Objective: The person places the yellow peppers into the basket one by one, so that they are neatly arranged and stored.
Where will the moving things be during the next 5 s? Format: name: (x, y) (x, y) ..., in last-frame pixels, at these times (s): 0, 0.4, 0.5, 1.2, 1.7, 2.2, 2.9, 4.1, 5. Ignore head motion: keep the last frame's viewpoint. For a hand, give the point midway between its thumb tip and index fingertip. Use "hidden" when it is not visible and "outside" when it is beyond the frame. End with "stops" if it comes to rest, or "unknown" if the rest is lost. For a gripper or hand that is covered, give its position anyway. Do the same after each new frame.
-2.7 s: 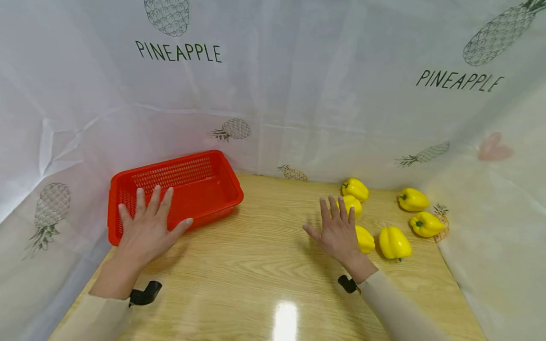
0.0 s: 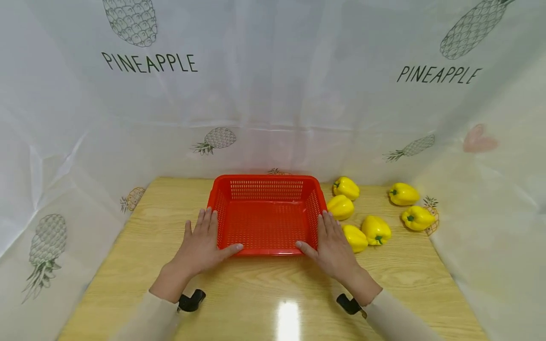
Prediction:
yellow bell pepper: (355, 238) (355, 238) (355, 238) (355, 238) (355, 238) (349, 241) (350, 239) (344, 238) (341, 235)
left hand: (226, 231) (215, 236) unknown
right hand: (312, 231) (308, 234) (306, 235) (355, 230) (358, 238) (353, 242) (352, 241) (352, 244) (348, 239)

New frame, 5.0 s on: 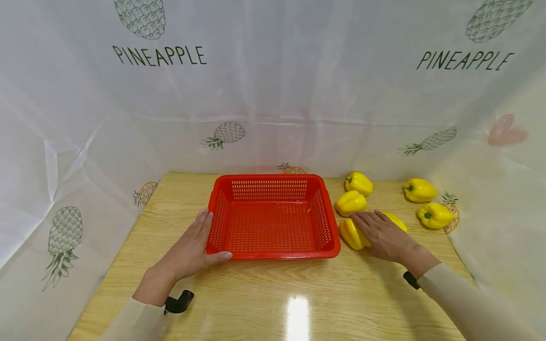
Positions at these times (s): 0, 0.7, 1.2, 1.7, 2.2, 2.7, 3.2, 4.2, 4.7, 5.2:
yellow bell pepper: (353, 233) (355, 217) (342, 190) (271, 185) (249, 204) stops
right hand: (360, 236) (362, 220) (347, 192) (273, 187) (248, 206) (244, 210) (242, 209) (243, 208) (248, 206) (268, 197)

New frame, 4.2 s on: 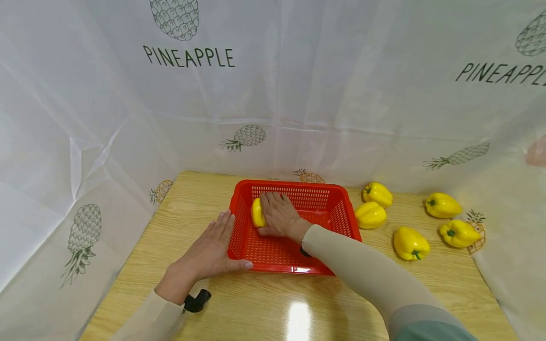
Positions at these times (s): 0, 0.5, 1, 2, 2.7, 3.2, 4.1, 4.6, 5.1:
yellow bell pepper: (411, 243) (411, 243) (411, 243) (411, 243) (412, 242) (420, 245) stops
right hand: (259, 213) (264, 212) (286, 204) (411, 219) (411, 244) (424, 251) (420, 249) (422, 248) (425, 247)

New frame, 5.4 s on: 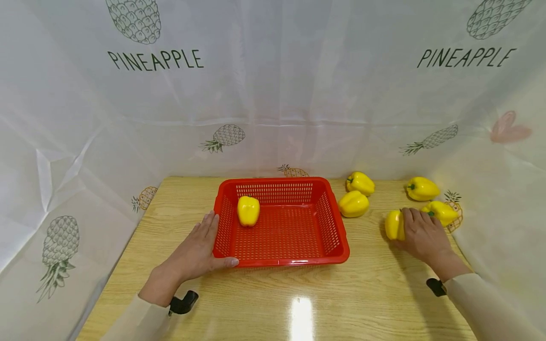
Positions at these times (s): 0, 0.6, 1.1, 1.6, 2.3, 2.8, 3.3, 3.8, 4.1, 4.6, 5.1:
yellow bell pepper: (395, 225) (388, 212) (375, 200) (349, 188) (279, 198) (272, 210) stops
right hand: (404, 231) (397, 216) (382, 202) (355, 189) (281, 199) (274, 212) stops

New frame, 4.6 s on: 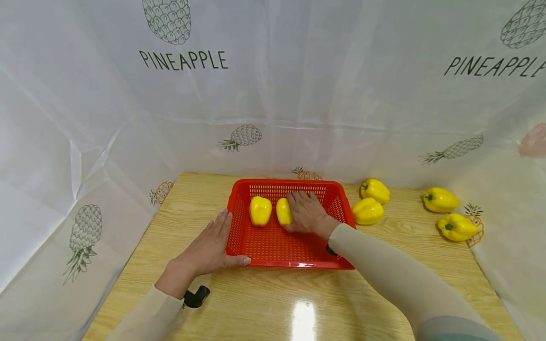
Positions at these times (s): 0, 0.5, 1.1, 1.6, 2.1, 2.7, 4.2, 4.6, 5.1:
right hand: (286, 212) (286, 212) (326, 190) (366, 203) (372, 211) (380, 215) (380, 213) (376, 219) (374, 220)

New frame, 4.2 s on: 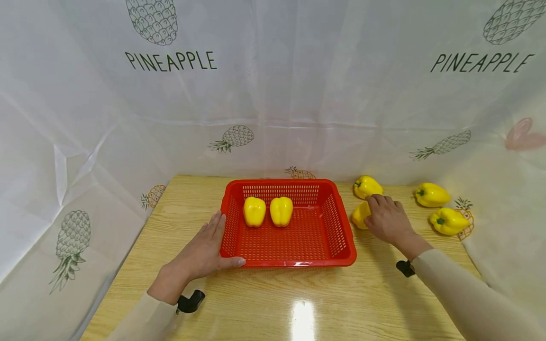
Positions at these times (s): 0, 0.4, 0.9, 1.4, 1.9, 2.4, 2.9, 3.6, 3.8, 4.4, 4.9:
yellow bell pepper: (363, 215) (362, 213) (362, 214) (365, 215) (364, 214) (365, 213) (366, 208) (362, 199) (361, 197) (326, 194) (311, 206)
right hand: (373, 210) (370, 216) (368, 217) (371, 217) (371, 215) (373, 217) (374, 212) (368, 203) (366, 200) (331, 197) (315, 208)

